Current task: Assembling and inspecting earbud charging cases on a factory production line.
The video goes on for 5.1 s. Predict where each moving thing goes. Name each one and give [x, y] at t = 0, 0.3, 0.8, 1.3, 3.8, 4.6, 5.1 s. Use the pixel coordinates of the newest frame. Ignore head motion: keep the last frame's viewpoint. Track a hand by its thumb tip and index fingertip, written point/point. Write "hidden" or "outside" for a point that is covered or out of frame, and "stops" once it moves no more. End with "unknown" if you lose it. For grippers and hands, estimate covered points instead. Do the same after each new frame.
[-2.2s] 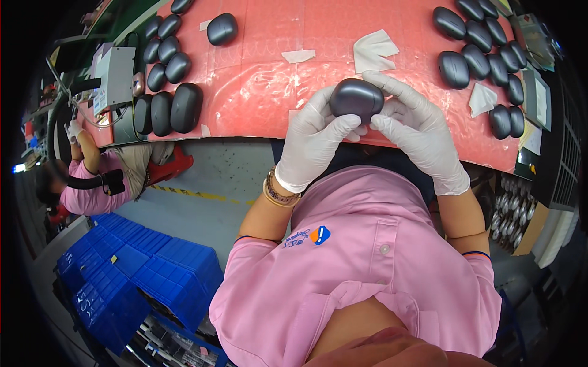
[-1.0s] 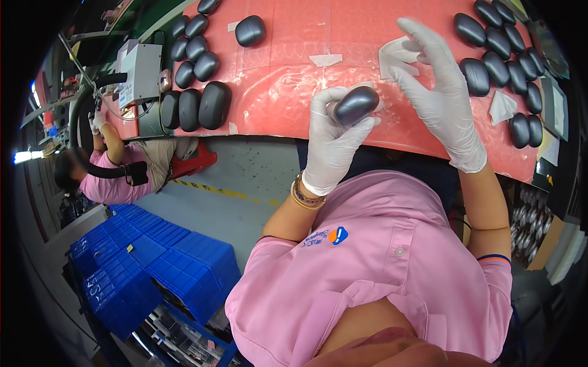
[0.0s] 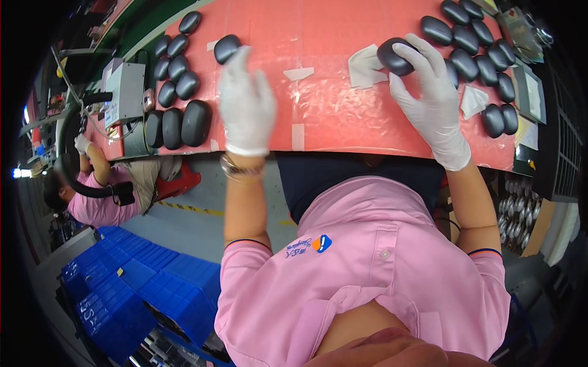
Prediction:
dark gray earbud charging case: [397, 56] [417, 39] [424, 38] stops
dark gray earbud charging case: [227, 49] [233, 42] [339, 113] [359, 123] [274, 142] [335, 124] [335, 135]
white cleaning cloth: [366, 67] [366, 67] [366, 67] [366, 67] [364, 70] [346, 107] [370, 121]
left hand: [261, 72]/[246, 50] [240, 43]/[220, 35] [339, 128]/[323, 85] [339, 127]/[341, 104] [291, 163]/[291, 115] [342, 135]/[345, 104] [353, 160]/[335, 102]
right hand: [397, 81]/[395, 50] [417, 58]/[416, 33] [355, 132]/[349, 90] [372, 133]/[369, 100] [373, 72]/[363, 55] [361, 115]/[349, 106] [392, 127]/[372, 124]

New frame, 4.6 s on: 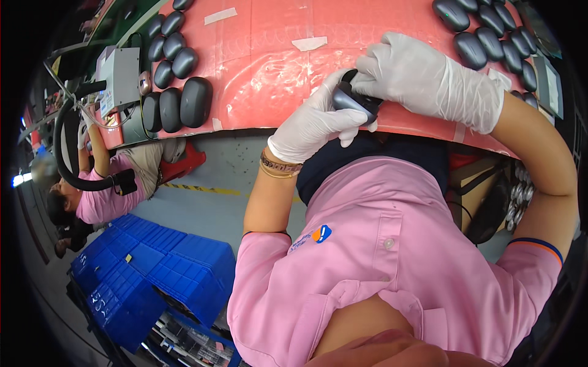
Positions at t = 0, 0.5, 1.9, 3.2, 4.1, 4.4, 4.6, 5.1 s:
white cleaning cloth: [364, 81] [393, 97] [382, 98] [370, 115] [383, 93] [390, 84] [397, 81] [392, 84]
left hand: [362, 111]/[363, 78] [373, 139]/[353, 75] [363, 127]/[352, 77] [367, 125]/[346, 87] [358, 143]/[331, 74] [358, 150]/[344, 78] [359, 152]/[355, 81] [358, 150]/[338, 73]
right hand: [381, 90]/[367, 80] [416, 106]/[395, 101] [406, 113]/[380, 96] [396, 135]/[369, 111] [399, 116]/[377, 87] [401, 106]/[385, 79] [408, 105]/[393, 78] [401, 105]/[388, 79]

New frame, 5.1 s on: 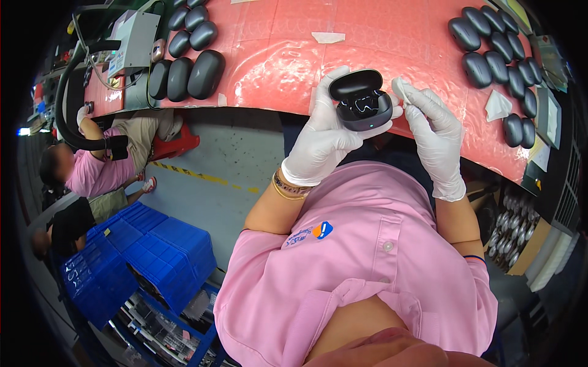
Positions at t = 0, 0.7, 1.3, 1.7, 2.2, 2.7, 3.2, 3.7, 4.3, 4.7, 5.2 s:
dark gray earbud charging case: [361, 101] [362, 98] [365, 96] [370, 91] [349, 92] [393, 19] [402, 8] [401, 11] [412, 10] outside [436, 5]
dark gray earbud charging case: hidden hidden hidden hidden hidden hidden hidden outside [270, 51] [174, 114] [334, 103]
white cleaning cloth: [400, 89] [386, 112] [414, 74] [364, 97] [403, 55] [406, 51] stops
left hand: [360, 143]/[351, 68] [378, 130]/[344, 66] [355, 109]/[354, 72] [355, 103]/[364, 86] [309, 81]/[364, 83] outside outside outside [293, 67]/[251, 37] [207, 123]/[154, 113] [351, 134]/[312, 76]
right hand: [406, 109]/[397, 83] [406, 127]/[384, 105] [422, 93]/[413, 64] [383, 120]/[360, 100] [409, 78]/[399, 43] [401, 19]/[390, 12] [417, 8]/outside [411, 12]/[398, 2] [420, 12]/outside [432, 1]/outside [340, 96]/[325, 66]

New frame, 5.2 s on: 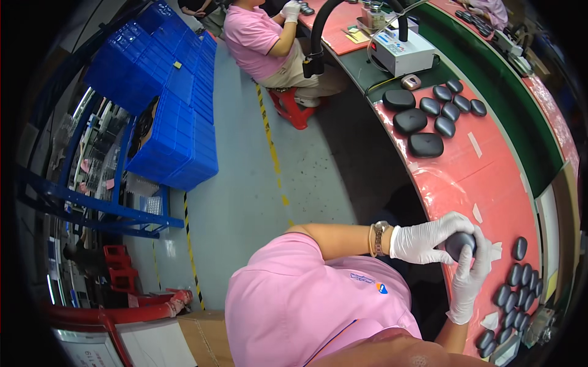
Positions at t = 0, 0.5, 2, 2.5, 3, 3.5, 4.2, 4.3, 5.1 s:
dark gray earbud charging case: [460, 246] [450, 249] [355, 143] [466, 244] [464, 249] [462, 250] [459, 248] [459, 247] [456, 253]
white cleaning cloth: [494, 251] [494, 251] [494, 251] [492, 254] [478, 246] [476, 248] [476, 243] [476, 242] [475, 270]
left hand: [450, 264]/[471, 228] [440, 259]/[445, 245] [348, 150]/[362, 136] [464, 249]/[468, 247] [467, 258]/[467, 258] [464, 259]/[466, 257] [459, 254]/[464, 254] [459, 252]/[464, 253] [447, 272]/[468, 237]
right hand: [464, 246]/[474, 229] [460, 246]/[464, 241] [507, 274]/[512, 265] [486, 264]/[490, 247] [478, 262]/[478, 246] [476, 262]/[475, 246] [462, 267]/[469, 246] [464, 265]/[470, 245] [469, 284]/[470, 275]

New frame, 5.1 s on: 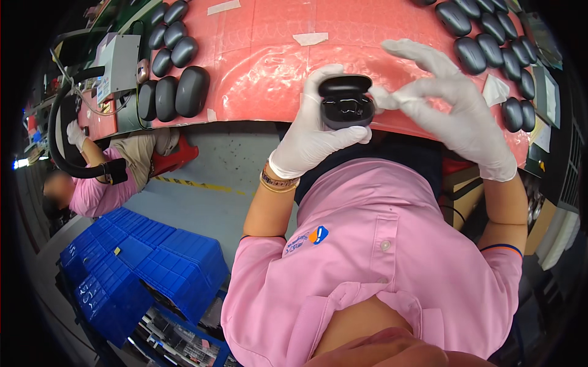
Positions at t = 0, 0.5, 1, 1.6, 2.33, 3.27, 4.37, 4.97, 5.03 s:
dark gray earbud charging case: [346, 102] [346, 90] [341, 88] [348, 91] [358, 91] [353, 84] [354, 83] [384, 92] [387, 93]
white cleaning cloth: [383, 98] [393, 77] [345, 92] [363, 88] [387, 85] [401, 95] [362, 96] [384, 122] [387, 124]
left hand: [364, 132]/[336, 67] [366, 121]/[334, 53] [366, 123]/[334, 63] [367, 121]/[341, 60] [370, 117]/[343, 58] [370, 118]/[343, 57] [377, 106]/[343, 63] [389, 123]/[375, 82] [387, 121]/[378, 84]
right hand: [409, 107]/[395, 99] [407, 93]/[393, 67] [365, 114]/[350, 95] [378, 112]/[363, 85] [394, 94]/[379, 91] [407, 112]/[394, 94] [361, 126]/[355, 93] [395, 131]/[383, 117] [396, 132]/[384, 122]

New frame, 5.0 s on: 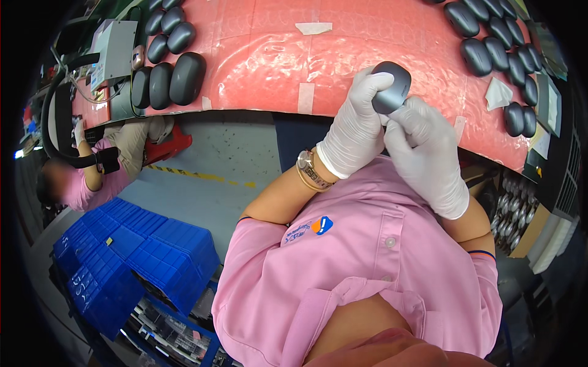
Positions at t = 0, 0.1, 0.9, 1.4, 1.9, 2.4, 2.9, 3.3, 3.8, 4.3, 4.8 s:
dark gray earbud charging case: [390, 87] [393, 88] [380, 97] [375, 99] [382, 99] [376, 93] [367, 88] [366, 84] [338, 50] outside outside
white cleaning cloth: [388, 117] [390, 120] [396, 101] [423, 101] [403, 104] [419, 94] [392, 105] [362, 104] [419, 61] [412, 61] [412, 61]
left hand: [392, 119]/[382, 77] [390, 117]/[386, 79] [371, 118]/[377, 71] [386, 125]/[368, 67] [367, 121]/[381, 75] [381, 130]/[364, 58] [376, 128]/[359, 56] [376, 126]/[356, 55] [351, 90]/[317, 15] outside outside
right hand: [398, 127]/[387, 113] [400, 129]/[388, 118] [408, 123]/[391, 94] [435, 120]/[424, 97] [420, 118]/[408, 102] [428, 112]/[411, 90] [410, 127]/[390, 102] [394, 127]/[367, 101] [428, 88]/[413, 60] unknown

